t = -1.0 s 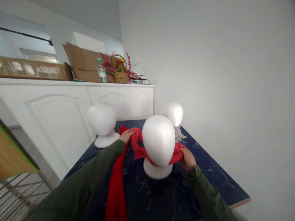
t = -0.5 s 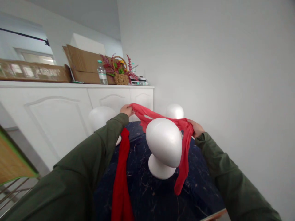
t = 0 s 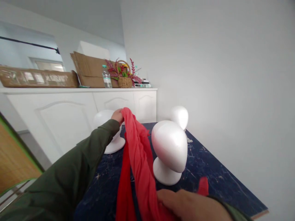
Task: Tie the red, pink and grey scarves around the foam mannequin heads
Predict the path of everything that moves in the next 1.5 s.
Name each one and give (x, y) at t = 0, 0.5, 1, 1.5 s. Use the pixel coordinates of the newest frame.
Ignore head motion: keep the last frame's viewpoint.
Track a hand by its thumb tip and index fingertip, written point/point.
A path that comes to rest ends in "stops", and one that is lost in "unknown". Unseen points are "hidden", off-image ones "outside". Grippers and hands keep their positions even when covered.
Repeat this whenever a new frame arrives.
white foam mannequin head: (169, 150) (169, 150) (140, 145) (95, 150)
pink scarf: (141, 165) (140, 181) stops
left hand: (128, 110)/(129, 110) (145, 158)/(147, 146) (139, 165)/(140, 159) (104, 168)/(102, 161)
right hand: outside/(155, 210) (186, 175)/(182, 172) (167, 172)/(163, 159) (163, 174)/(160, 167)

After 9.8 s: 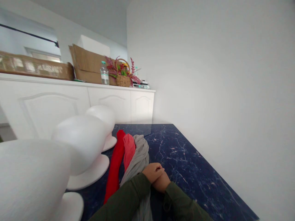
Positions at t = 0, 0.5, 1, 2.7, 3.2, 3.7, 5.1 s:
white foam mannequin head: (32, 183) (32, 183) (32, 183) (32, 183) (82, 167) (134, 150) (144, 150)
grey scarf: (139, 161) (139, 161) (139, 161) (139, 161) (139, 161) (139, 161) (141, 201)
left hand: (163, 167)/(164, 171) (162, 167)/(163, 171) (163, 167)/(163, 171) outside unknown

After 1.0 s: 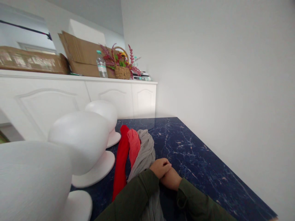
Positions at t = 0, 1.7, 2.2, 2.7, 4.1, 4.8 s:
white foam mannequin head: (35, 183) (35, 183) (83, 168) (140, 151) (154, 156) (154, 156)
grey scarf: (145, 156) (145, 156) (145, 156) (145, 156) (150, 203) (200, 204)
left hand: (170, 165)/(170, 168) outside unknown
right hand: (160, 176)/(152, 172) (158, 175)/(156, 176) (158, 178)/(156, 177) (170, 207)/(174, 165) (138, 185)/(145, 161) (193, 182)/(184, 206)

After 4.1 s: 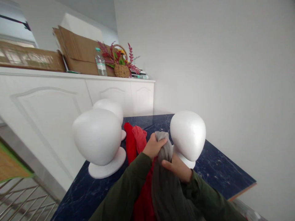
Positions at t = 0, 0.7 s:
grey scarf: (166, 181) (210, 170)
left hand: (166, 139)/(162, 135) (173, 157)/(176, 155)
right hand: (160, 165)/(160, 149) (210, 148)/(207, 161)

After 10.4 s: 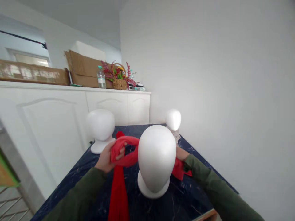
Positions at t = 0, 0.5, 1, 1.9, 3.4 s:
pink scarf: (127, 153) (149, 192) (151, 190) (153, 187) hidden
left hand: (120, 142)/(127, 144) (156, 190)/(161, 177) unknown

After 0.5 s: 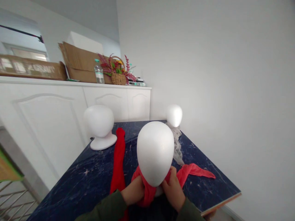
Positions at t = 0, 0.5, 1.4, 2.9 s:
pink scarf: (148, 190) (150, 188) (153, 185) hidden

